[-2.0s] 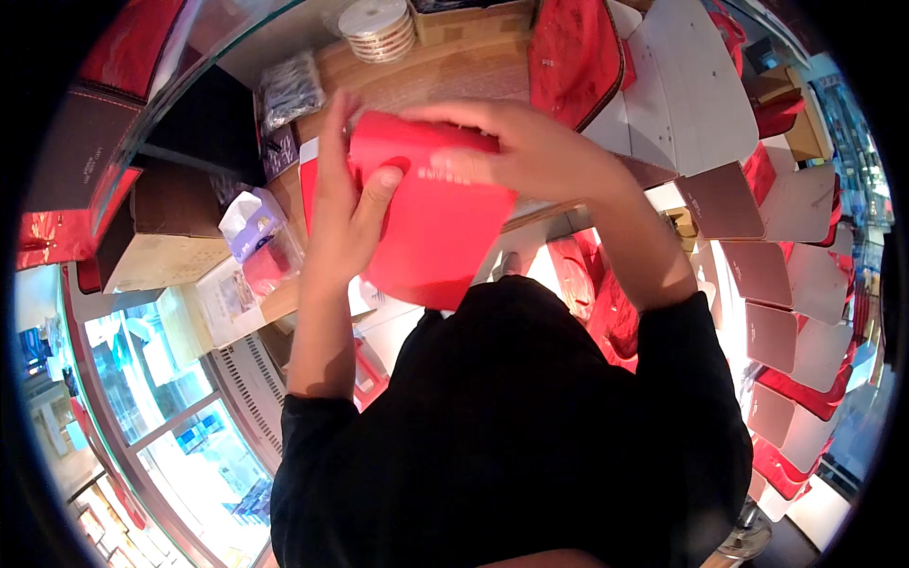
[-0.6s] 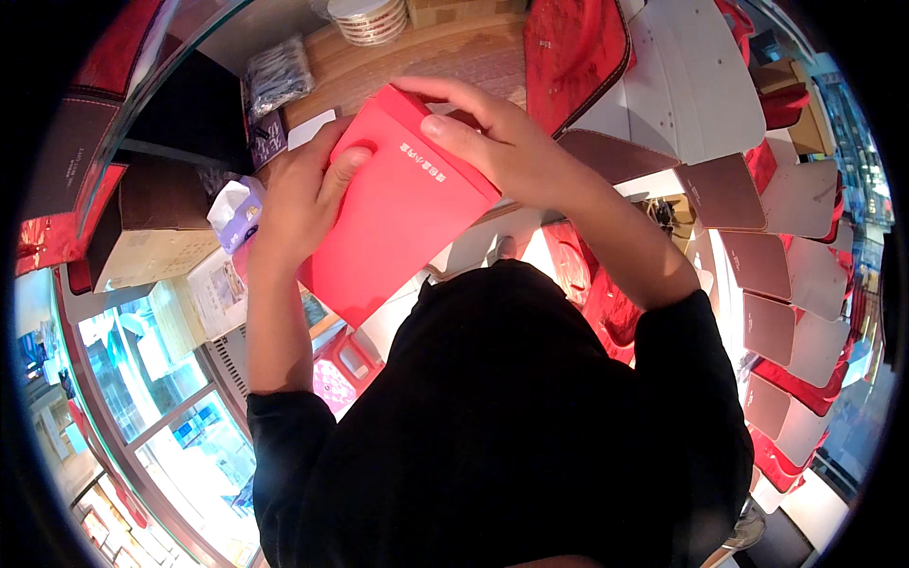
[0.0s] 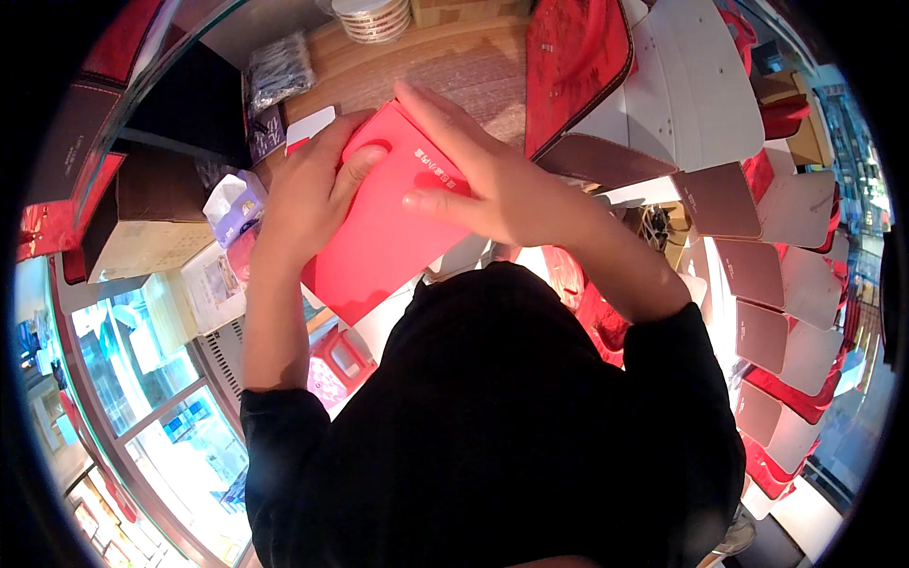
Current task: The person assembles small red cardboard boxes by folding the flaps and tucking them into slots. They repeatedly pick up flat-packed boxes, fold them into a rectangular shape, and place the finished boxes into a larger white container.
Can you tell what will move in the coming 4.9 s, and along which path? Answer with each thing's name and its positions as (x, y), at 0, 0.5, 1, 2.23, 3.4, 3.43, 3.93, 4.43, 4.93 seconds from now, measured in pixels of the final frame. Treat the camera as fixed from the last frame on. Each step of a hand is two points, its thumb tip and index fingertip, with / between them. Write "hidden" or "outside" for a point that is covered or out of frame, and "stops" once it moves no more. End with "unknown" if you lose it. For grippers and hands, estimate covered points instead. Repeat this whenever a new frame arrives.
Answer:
small red cardboard box: (389, 213) (394, 210) (405, 199) (390, 183) (424, 210) (424, 212) (426, 219) (423, 207) (428, 191)
left hand: (379, 145)/(365, 119) (391, 155)/(370, 112) (410, 156)/(388, 101) (353, 186)/(313, 145) (369, 195)/(351, 162) (368, 196)/(349, 163) (361, 197)/(347, 170) (364, 182)/(333, 147) (387, 167)/(355, 96)
right hand: (416, 203)/(408, 90) (428, 192)/(418, 99) (441, 165)/(443, 91) (452, 193)/(471, 85) (456, 173)/(466, 131) (457, 173)/(467, 130) (460, 175)/(480, 142) (462, 164)/(471, 100) (467, 158)/(468, 107)

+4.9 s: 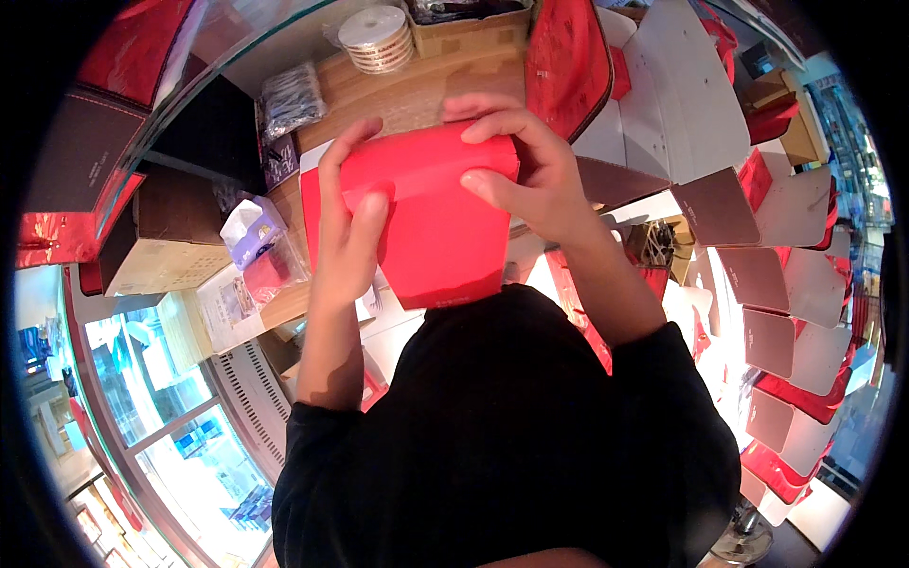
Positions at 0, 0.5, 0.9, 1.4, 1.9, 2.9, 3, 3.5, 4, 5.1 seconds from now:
small red cardboard box: (433, 216) (426, 210) (419, 217) (419, 213) (413, 211) (415, 218) (415, 219) (413, 227) (426, 225) (437, 173)
left hand: (396, 195)/(365, 130) (400, 171)/(379, 119) (382, 174)/(373, 148) (369, 176)/(366, 150) (363, 170)/(365, 146) (373, 175)/(367, 144) (376, 176)/(368, 146) (379, 181)/(371, 151) (395, 189)/(379, 150) (444, 235)/(400, 138)
right hand: (467, 185)/(466, 138) (450, 183)/(419, 125) (446, 181)/(412, 122) (449, 116)/(417, 97) (429, 135)/(407, 89) (438, 163)/(403, 108) (439, 160)/(404, 107) (439, 167)/(403, 118) (433, 157)/(421, 122) (461, 140)/(461, 98)

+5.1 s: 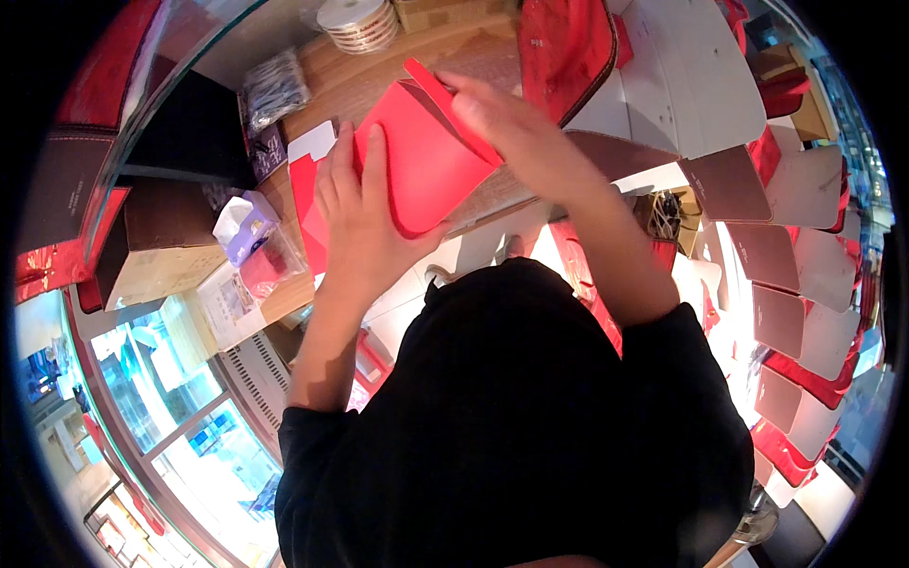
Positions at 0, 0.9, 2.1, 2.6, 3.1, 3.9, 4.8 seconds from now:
small red cardboard box: (423, 156) (417, 156) (397, 138) (427, 210) (435, 220) (555, 189) (652, 234)
left hand: (437, 221)/(380, 123) (437, 231)/(362, 119) (429, 200)/(326, 114) (371, 155)/(323, 108) (364, 168)/(350, 138) (523, 252)/(498, 110) (582, 257)/(633, 152)
right hand: (447, 119)/(445, 73) (429, 112)/(407, 46) (448, 163)/(424, 76) (485, 136)/(457, 57) (467, 152)/(449, 105) (567, 260)/(583, 117) (682, 284)/(712, 194)

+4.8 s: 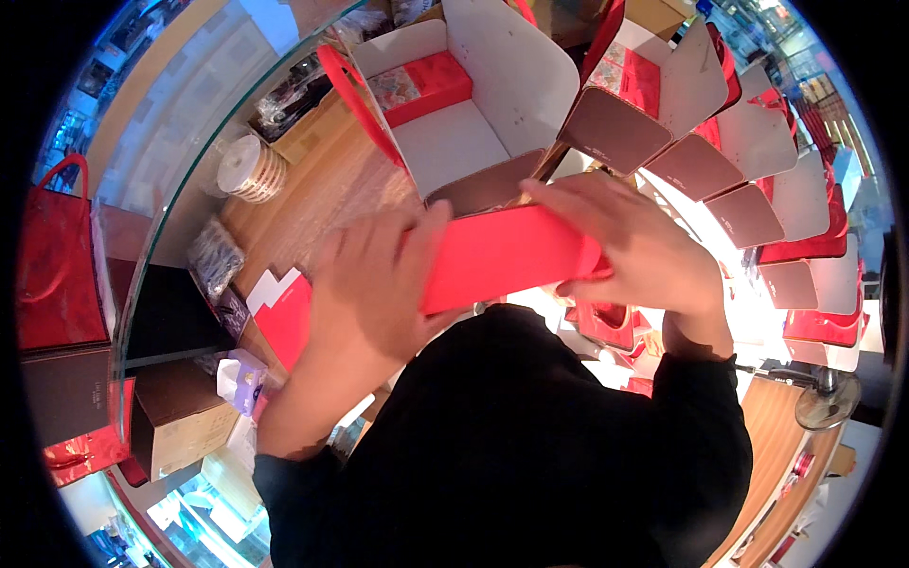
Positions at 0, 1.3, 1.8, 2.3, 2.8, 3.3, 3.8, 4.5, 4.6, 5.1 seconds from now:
small red cardboard box: (504, 256) (432, 91) (441, 89) (437, 104) (457, 70) (451, 133) (439, 123) (449, 124) stops
small red cardboard box: (287, 321) (287, 321) (287, 321) (287, 321) (287, 321) (287, 321) (287, 321) (287, 321) (287, 321) (306, 329)
left hand: (458, 308)/(440, 206) (349, 164)/(312, 118) (358, 154)/(320, 106) (357, 153)/(321, 109) (362, 150)/(324, 107) (352, 154)/(315, 112) (355, 162)/(325, 104) (361, 157)/(309, 120) (353, 181)/(293, 150) (326, 378)/(313, 368)
right hand: (573, 274)/(540, 183) (460, 96)/(442, 70) (453, 110)/(428, 70) (459, 120)/(423, 82) (448, 84)/(446, 56) (464, 149)/(446, 114) (443, 119)/(432, 102) (423, 101)/(419, 80) (452, 97)/(444, 77) (343, 338)/(352, 311)

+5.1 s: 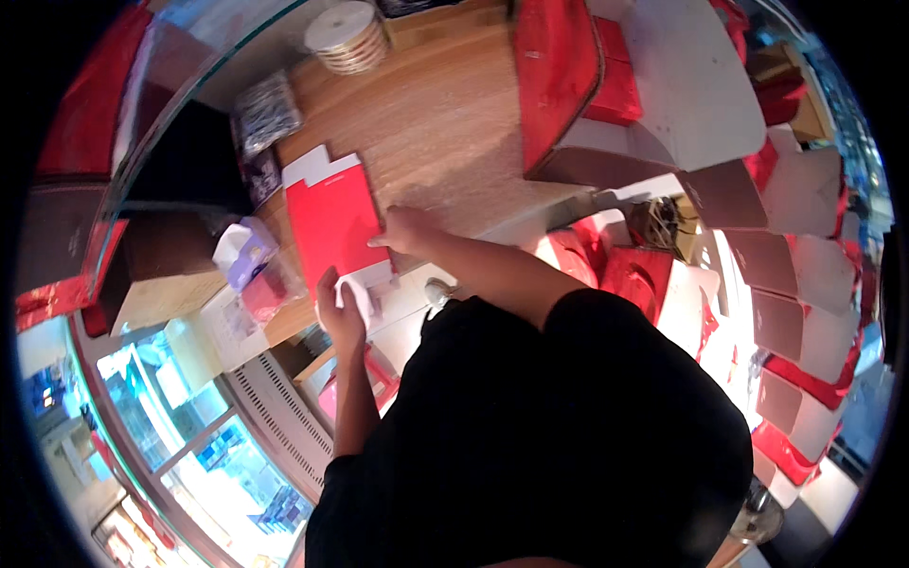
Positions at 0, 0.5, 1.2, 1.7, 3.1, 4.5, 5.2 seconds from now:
small red cardboard box: (337, 224) (332, 227) (390, 206) (397, 228) (368, 260) (368, 286) (345, 240)
left hand: (339, 284)/(328, 269) (337, 276)/(329, 261) (346, 221)/(328, 203) (359, 211)/(368, 212) (361, 288)/(272, 205) (372, 252)/(259, 160) (399, 232)/(330, 142)
right hand: (371, 247)/(390, 223) (366, 232)/(376, 220) (449, 162)/(436, 156) (426, 207)/(407, 183) (435, 273)/(447, 74) (477, 215)/(462, 82) (351, 163)/(341, 164)

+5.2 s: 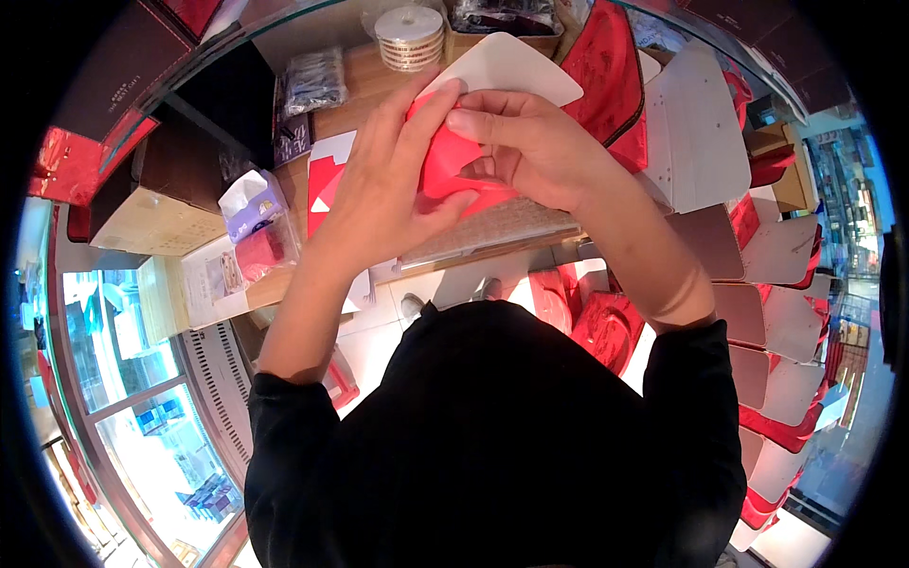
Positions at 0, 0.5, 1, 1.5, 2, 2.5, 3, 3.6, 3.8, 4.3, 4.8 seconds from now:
small red cardboard box: (447, 159) (445, 165) (436, 175) (483, 201) (487, 211) (480, 187) (488, 179) (489, 173) (478, 185) (474, 185) (464, 181)
left hand: (463, 189)/(458, 84) (472, 201)/(464, 98) (414, 182)/(377, 107) (441, 167)/(420, 109) (447, 167)/(414, 128) (456, 168)/(427, 131) (460, 157)/(415, 87) (467, 147)/(435, 93) (451, 150)/(425, 112) (430, 136)/(418, 121) (430, 134)/(413, 123)
right hand: (461, 109)/(441, 111) (446, 135)/(419, 129) (569, 179)/(570, 70) (514, 167)/(510, 114) (519, 165)/(530, 138) (520, 166)/(531, 116) (525, 174)/(532, 115) (513, 159)/(509, 85) (524, 148)/(513, 95) (544, 122)/(524, 76) (516, 133)/(507, 78)

